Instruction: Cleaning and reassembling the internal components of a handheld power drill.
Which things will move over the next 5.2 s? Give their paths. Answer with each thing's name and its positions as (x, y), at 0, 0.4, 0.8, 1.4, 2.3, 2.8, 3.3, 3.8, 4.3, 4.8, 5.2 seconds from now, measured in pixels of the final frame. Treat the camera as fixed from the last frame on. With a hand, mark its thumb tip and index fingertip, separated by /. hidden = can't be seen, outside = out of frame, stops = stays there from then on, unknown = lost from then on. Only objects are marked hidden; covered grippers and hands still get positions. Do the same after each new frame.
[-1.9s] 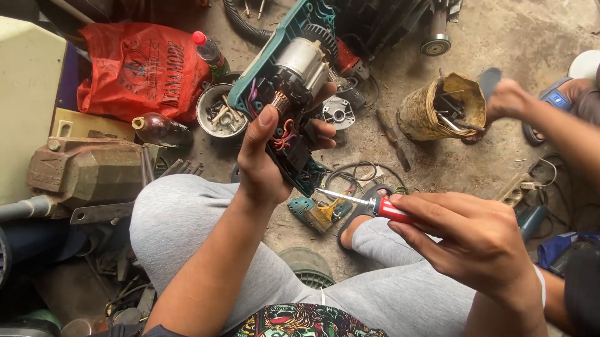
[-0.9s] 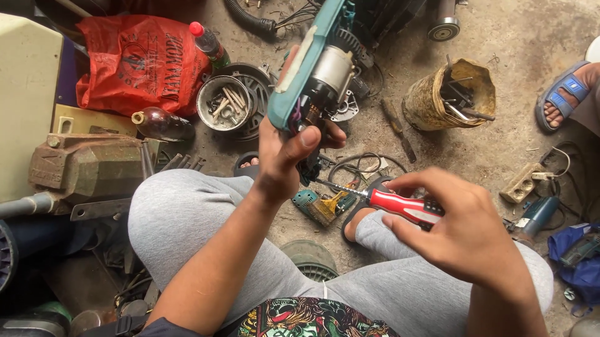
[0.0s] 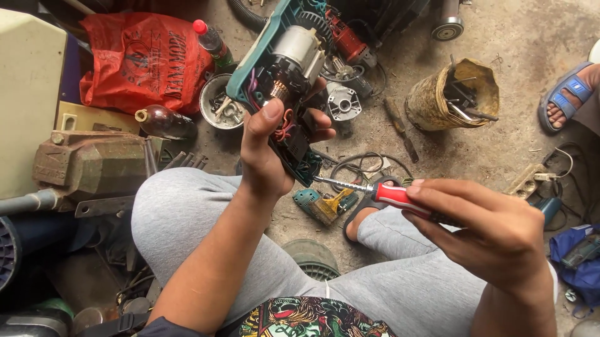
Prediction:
teal drill half-housing with exposed motor: (284, 86) (299, 90) (285, 88) (320, 96) (314, 95) (304, 94) (298, 95) (333, 104) (317, 102) (299, 94) (297, 93)
stars-and-stripes screwdriver: (386, 193) (385, 192) (385, 187) (390, 198) (387, 200) (414, 198) (413, 197) (398, 196) (398, 189) (389, 188) (389, 191)
left hand: (275, 109)/(301, 65) (303, 133)/(277, 39) (283, 118)/(304, 71) (323, 137)/(302, 48) (310, 128)/(321, 72) (283, 110)/(322, 70) (271, 102)/(315, 68) (331, 149)/(316, 64) (314, 140)/(323, 80) (293, 126)/(309, 72) (292, 128)/(307, 67)
right hand: (412, 214)/(416, 189) (404, 210)/(398, 192) (404, 200)/(411, 178) (404, 219)/(404, 187) (399, 220)/(395, 192) (436, 218)/(433, 189) (438, 217)/(432, 186) (418, 216)/(413, 190) (419, 210)/(426, 182) (406, 207)/(413, 180) (408, 210)/(413, 191)

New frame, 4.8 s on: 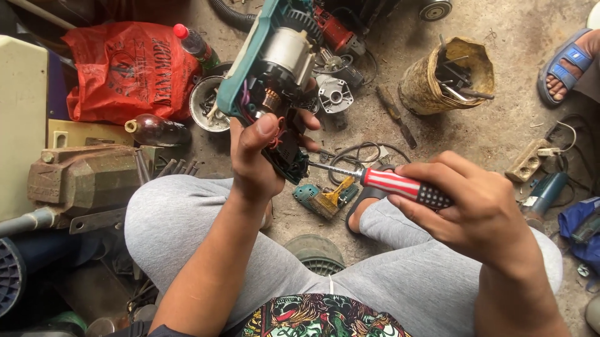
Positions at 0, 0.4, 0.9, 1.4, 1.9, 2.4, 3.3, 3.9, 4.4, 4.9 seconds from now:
teal drill half-housing with exposed motor: (275, 90) (272, 90) (279, 91) (270, 91) (276, 93) (260, 92) (303, 110) (321, 122) (328, 125) (332, 129)
stars-and-stripes screwdriver: (380, 180) (379, 183) (383, 180) (382, 183) (379, 183) (393, 188) (464, 207) (421, 198) (422, 206) (428, 205)
left hand: (270, 124)/(284, 66) (267, 127)/(282, 62) (276, 132)/(290, 63) (264, 129)/(281, 63) (274, 137)/(288, 67) (235, 113)/(280, 60) (260, 108)/(332, 80) (284, 114)/(354, 99) (294, 122)/(358, 105) (302, 123)/(361, 108)
right hand: (399, 198)/(404, 170) (401, 201)/(403, 181) (408, 201)/(411, 180) (396, 207)/(390, 180) (391, 200)/(407, 182) (410, 208)/(417, 181) (481, 228)/(533, 189) (429, 213)/(478, 174) (430, 221)/(482, 183) (441, 218)/(493, 176)

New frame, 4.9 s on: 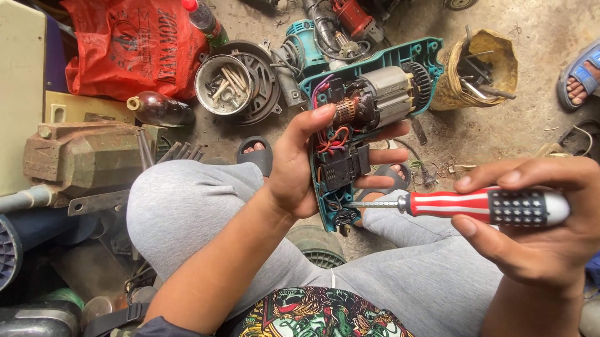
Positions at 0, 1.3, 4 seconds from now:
teal drill half-housing with exposed motor: (356, 120) (360, 123) (353, 106)
stars-and-stripes screwdriver: (450, 205) (452, 201) (558, 145)
left hand: (327, 111)/(388, 99) (329, 112)/(394, 104) (322, 109)/(380, 79)
right hand: (462, 219)/(525, 178) (470, 213)/(521, 173) outside

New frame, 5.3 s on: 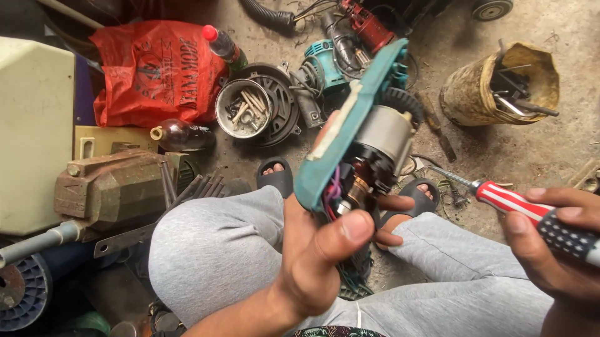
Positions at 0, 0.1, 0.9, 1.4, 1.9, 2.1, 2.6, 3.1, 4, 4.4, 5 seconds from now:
teal drill half-housing with exposed motor: (361, 168) (357, 166) (382, 183) (376, 187) (389, 181) (393, 180) (432, 206) (403, 200) (405, 185) (383, 176) (393, 175)
stars-and-stripes screwdriver: (506, 201) (504, 197) (496, 196) (497, 200) (501, 199) (502, 198) (551, 232) (499, 212) (469, 197) (465, 195) (480, 191)
left hand: (357, 226)/(347, 114) (357, 222)/(361, 128) (338, 184)/(419, 158) (349, 192)/(409, 165) (365, 197)/(409, 161) (370, 200)/(409, 159) (364, 232)/(425, 178) (354, 227)/(420, 180) (404, 240)/(385, 145) (378, 214)/(370, 137) (388, 240)/(383, 139)
right hand: (516, 217)/(571, 204) (508, 216)/(566, 203) (500, 216)/(543, 193) (503, 222)/(547, 196) (510, 222)/(521, 206) (509, 219)/(512, 210) (495, 231)/(528, 208) (479, 210)/(505, 187) (463, 206)/(480, 183) (465, 207)/(481, 184) (469, 196)/(513, 172)

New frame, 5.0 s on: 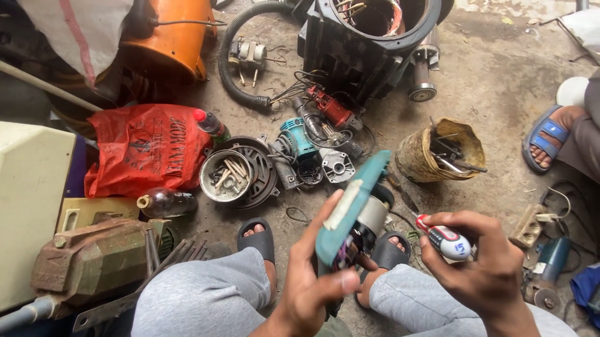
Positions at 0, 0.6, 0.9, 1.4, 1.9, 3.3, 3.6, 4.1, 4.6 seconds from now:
teal drill half-housing with exposed motor: (354, 225) (362, 235) (296, 193) (272, 197) (266, 177) (291, 194) (303, 190) (306, 194) (309, 189)
stars-and-stripes screwdriver: (436, 233) (434, 232) (393, 206) (353, 208) hidden hidden hidden (339, 248) (339, 248)
yellow-handled paintbrush: hidden hidden (343, 246) (343, 246) (343, 246) (431, 231) (414, 292) (400, 291) (382, 296)
left hand: (352, 283)/(347, 193) (353, 301)/(346, 199) (287, 214)/(307, 174) (247, 214)/(277, 154) (233, 194)/(274, 139) (269, 199)/(307, 168) (302, 214)/(312, 185) (308, 224)/(315, 180) (320, 237)/(291, 166)
right hand: (428, 238)/(458, 215) (432, 241)/(450, 214) (403, 221)/(405, 204) (363, 216)/(359, 208) (352, 232)/(348, 225) (495, 225)/(513, 215) (432, 325)/(469, 314) (400, 307)/(435, 308) (372, 320)/(395, 321)

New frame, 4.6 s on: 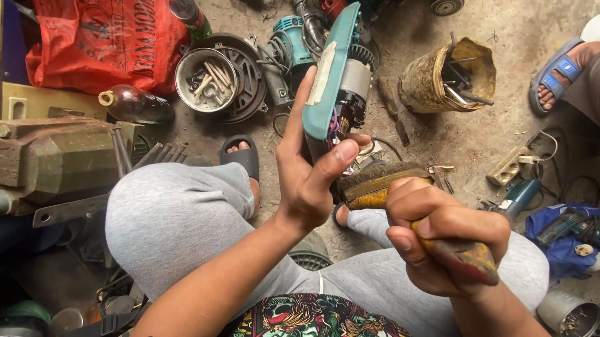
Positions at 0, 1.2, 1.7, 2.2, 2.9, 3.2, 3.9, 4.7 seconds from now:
teal drill half-housing with exposed motor: (337, 98) (340, 109) (335, 104) (345, 105) (358, 110) (364, 113) (328, 115) (331, 123)
yellow-handled paintbrush: (412, 211) (452, 207) (436, 221) (409, 220) (433, 224) (454, 225) (453, 219) (446, 245)
left hand: (346, 152)/(315, 72) (335, 139)/(348, 106) (333, 137)/(342, 108) (349, 151)/(328, 72) (359, 165)/(345, 78) (355, 171)/(348, 77) (297, 120)/(343, 85) (296, 132)/(351, 98)
right hand: (395, 236)/(422, 236) (461, 255)/(506, 243) (438, 268)/(468, 259) (377, 297)/(413, 299) (459, 272)/(478, 258) (476, 283)/(489, 273) (421, 285)/(449, 286) (446, 327)/outside

